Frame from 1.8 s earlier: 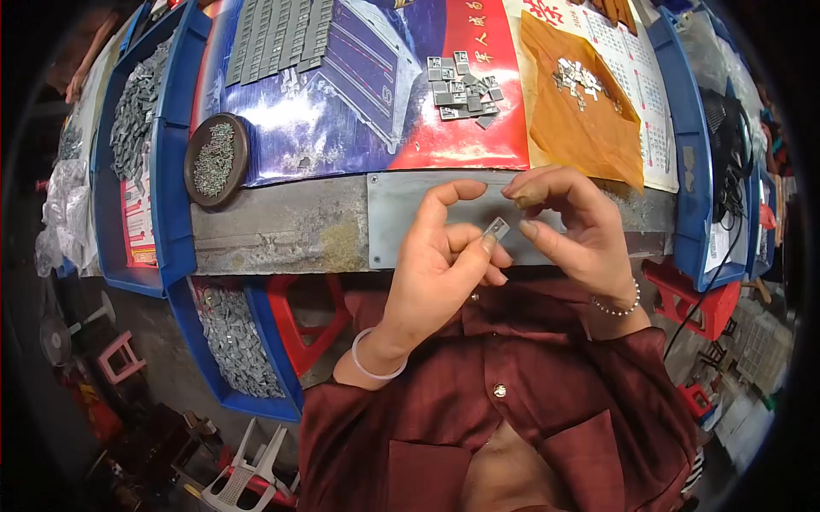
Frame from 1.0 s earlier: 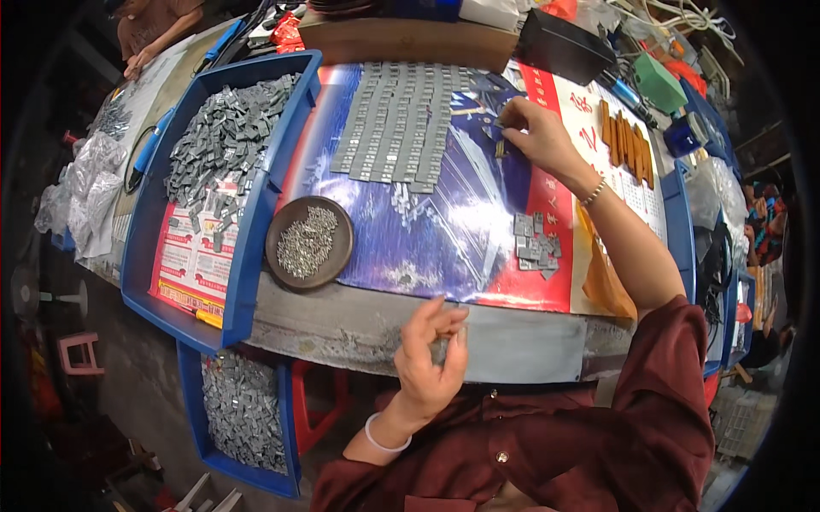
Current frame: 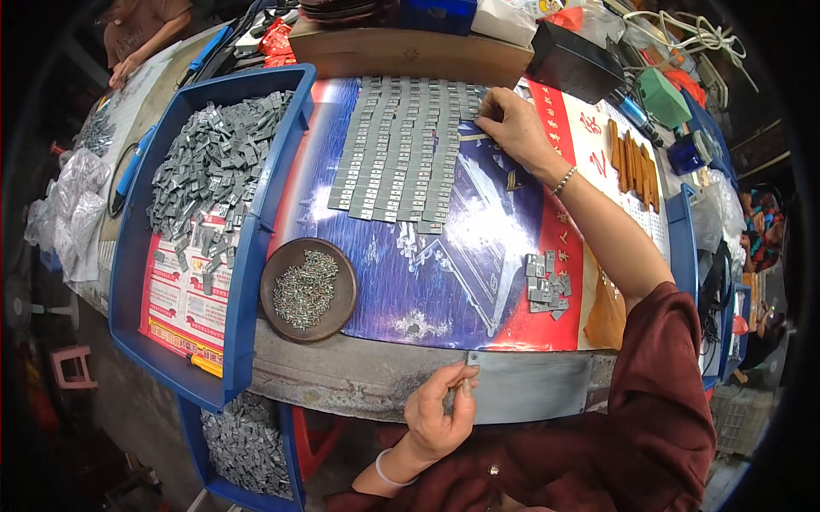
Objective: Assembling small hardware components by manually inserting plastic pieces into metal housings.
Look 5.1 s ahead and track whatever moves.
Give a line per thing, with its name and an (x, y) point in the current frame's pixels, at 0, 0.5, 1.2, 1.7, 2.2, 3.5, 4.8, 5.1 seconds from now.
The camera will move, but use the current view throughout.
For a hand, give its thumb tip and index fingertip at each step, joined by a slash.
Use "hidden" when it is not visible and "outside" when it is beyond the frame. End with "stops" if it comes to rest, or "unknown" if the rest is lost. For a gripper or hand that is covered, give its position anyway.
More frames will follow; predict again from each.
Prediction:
grey rectangular plastic piece: hidden hidden (546, 260) (555, 283) hidden (551, 401) hidden hidden
left hand: (462, 382)/(453, 362) (465, 379)/(458, 363) (448, 370)/(450, 354) (490, 392)/(489, 371) (526, 391)/(538, 372) (551, 407)/(549, 378) (579, 356)/(572, 318) unknown
right hand: (482, 121)/(490, 115) (496, 129)/(500, 122) (556, 267)/(551, 250) (566, 295)/(562, 270) (543, 405)/(547, 393) (577, 400)/(578, 392) (625, 308)/(624, 301) (618, 299)/(620, 291)

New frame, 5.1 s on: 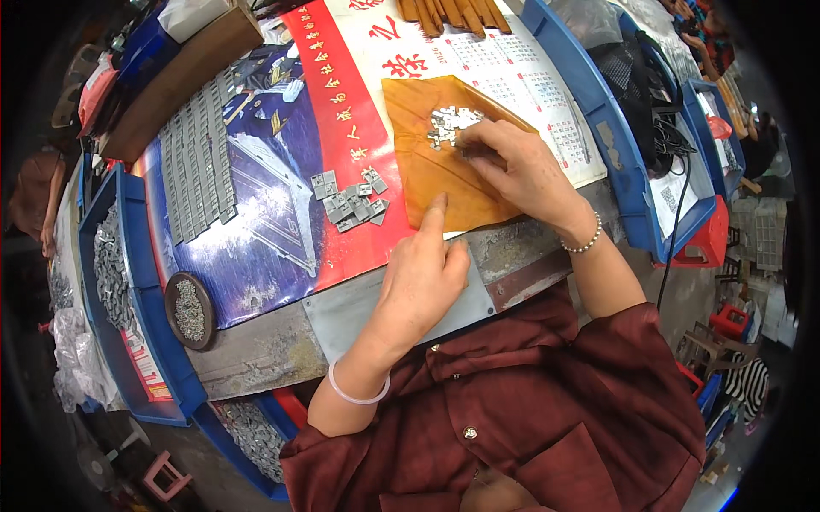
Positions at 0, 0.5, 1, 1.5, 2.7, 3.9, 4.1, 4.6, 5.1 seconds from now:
small shiny metal clip: hidden (478, 139) (492, 151) (458, 257) (459, 271) (442, 294) (444, 298) (454, 296) (452, 296)
right hand: (477, 155)/(473, 146) (486, 143)/(484, 133) (496, 158)/(494, 142) (469, 251)/(472, 228) (479, 251)/(473, 233) (473, 278)/(480, 262) (467, 283)/(475, 267) (468, 288)/(471, 276) (457, 285)/(456, 269)

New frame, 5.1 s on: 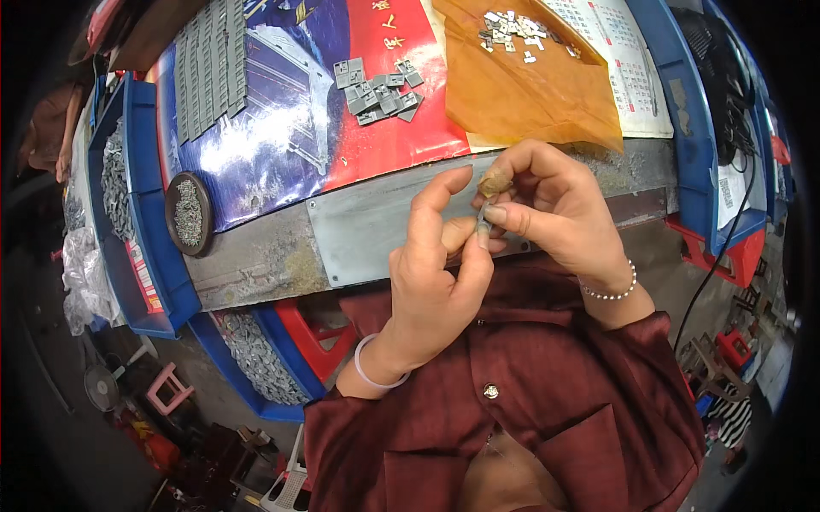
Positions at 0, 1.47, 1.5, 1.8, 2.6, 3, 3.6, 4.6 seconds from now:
grey rectangular plastic piece: (484, 221) (468, 231) (468, 230) (468, 231) (345, 107) (289, 60) (266, 0) hidden
small shiny metal clip: (484, 219) (469, 227) (469, 226) (469, 227) hidden hidden hidden hidden
left hand: (475, 234)/(456, 177) (460, 242)/(435, 180) (461, 242)/(435, 180) (457, 243)/(433, 182) (420, 264)/(412, 188) (317, 245)/(281, 203) (335, 244)/(306, 234) (327, 239)/(312, 228)
right hand: (493, 207)/(496, 187) (479, 225)/(473, 205) (478, 228)/(473, 208) (476, 230)/(475, 205) (447, 282)/(416, 271) (313, 59)/(293, 42) outside outside

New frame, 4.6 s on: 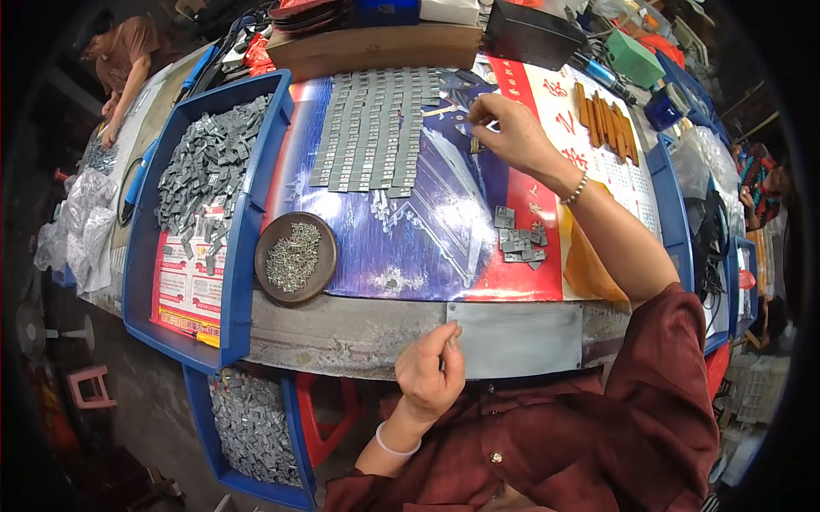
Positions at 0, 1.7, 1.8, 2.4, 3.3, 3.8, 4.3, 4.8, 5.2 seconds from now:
grey rectangular plastic piece: hidden hidden hidden (481, 210) (483, 242) (482, 248) (480, 253) (551, 354) (563, 355)
left hand: (446, 336)/(446, 324) (441, 330)/(443, 316) (440, 329)/(442, 316) (435, 328)/(436, 314) (482, 299)/(478, 277) (450, 247)/(460, 228) (461, 255)/(464, 229) (522, 353)/(530, 312) (539, 359)/(551, 317)
right hand: (477, 127)/(478, 118) (529, 224)/(526, 206) (526, 224)/(524, 206) (497, 218)/(489, 200) (561, 260)/(560, 252) (523, 387)/(525, 379) (549, 371)/(554, 360) (547, 365)/(554, 343) (559, 362)/(563, 348)

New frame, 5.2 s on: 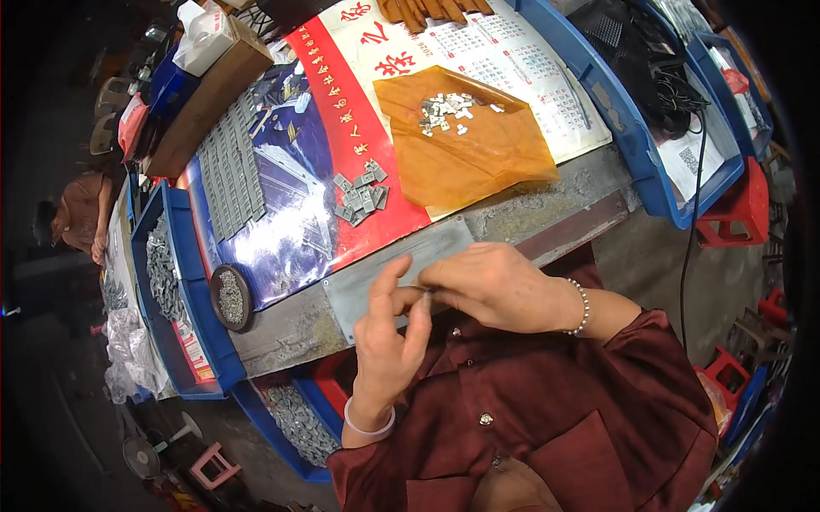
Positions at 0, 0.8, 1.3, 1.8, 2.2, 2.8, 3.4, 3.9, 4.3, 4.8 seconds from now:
grey rectangular plastic piece: (428, 293) (452, 266) (446, 273) (440, 272) (436, 273) (443, 277) (439, 277) (431, 275) (434, 292) (424, 293)
small shiny metal clip: hidden hidden hidden hidden hidden (460, 121) (462, 128) (432, 252) (434, 266) (426, 270)
left hand: (420, 300)/(399, 257) (439, 272)/(448, 274) (427, 269)/(445, 275) (430, 276)/(433, 258) (431, 279)/(430, 257) (439, 285)/(438, 264) (433, 278)/(436, 262) (424, 262)/(425, 256) (428, 272)/(431, 271) (415, 269)/(423, 268)
right hand: (442, 298)/(435, 282) (468, 234)/(456, 224) (457, 256)/(454, 238) (460, 272)/(454, 253) (476, 130)/(480, 121) (472, 121)/(468, 116) (472, 132)/(466, 122) (446, 252)/(432, 240) (449, 264)/(434, 252) (443, 270)/(433, 253)

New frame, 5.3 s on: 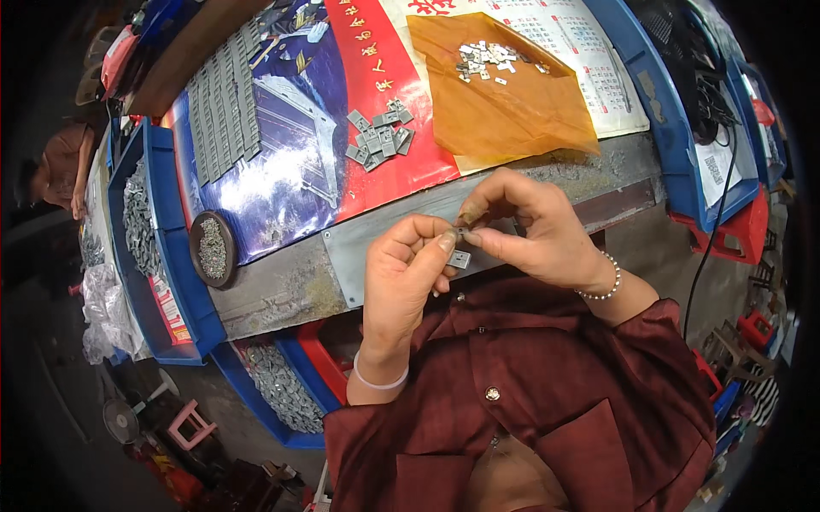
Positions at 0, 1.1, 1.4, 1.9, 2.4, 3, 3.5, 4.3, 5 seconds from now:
grey rectangular plastic piece: (459, 260) (461, 261) (461, 266) (456, 275) (462, 268) (475, 267) (471, 260) (467, 256) (464, 253)
left hand: (447, 234)/(452, 231) (450, 236)/(457, 230) (450, 236)/(458, 231) (450, 243)/(458, 241) (449, 239)/(454, 234) (462, 241)/(464, 238) (455, 235)/(453, 219) (453, 236)/(447, 230) (447, 235)/(445, 223)
right hand: (477, 237)/(474, 215) (476, 222)/(477, 204) (479, 225)/(479, 206) (485, 243)/(478, 229) (481, 223)/(475, 209) (486, 238)/(468, 220) (484, 223)/(470, 210) (471, 224)/(468, 200) (474, 223)/(480, 201)

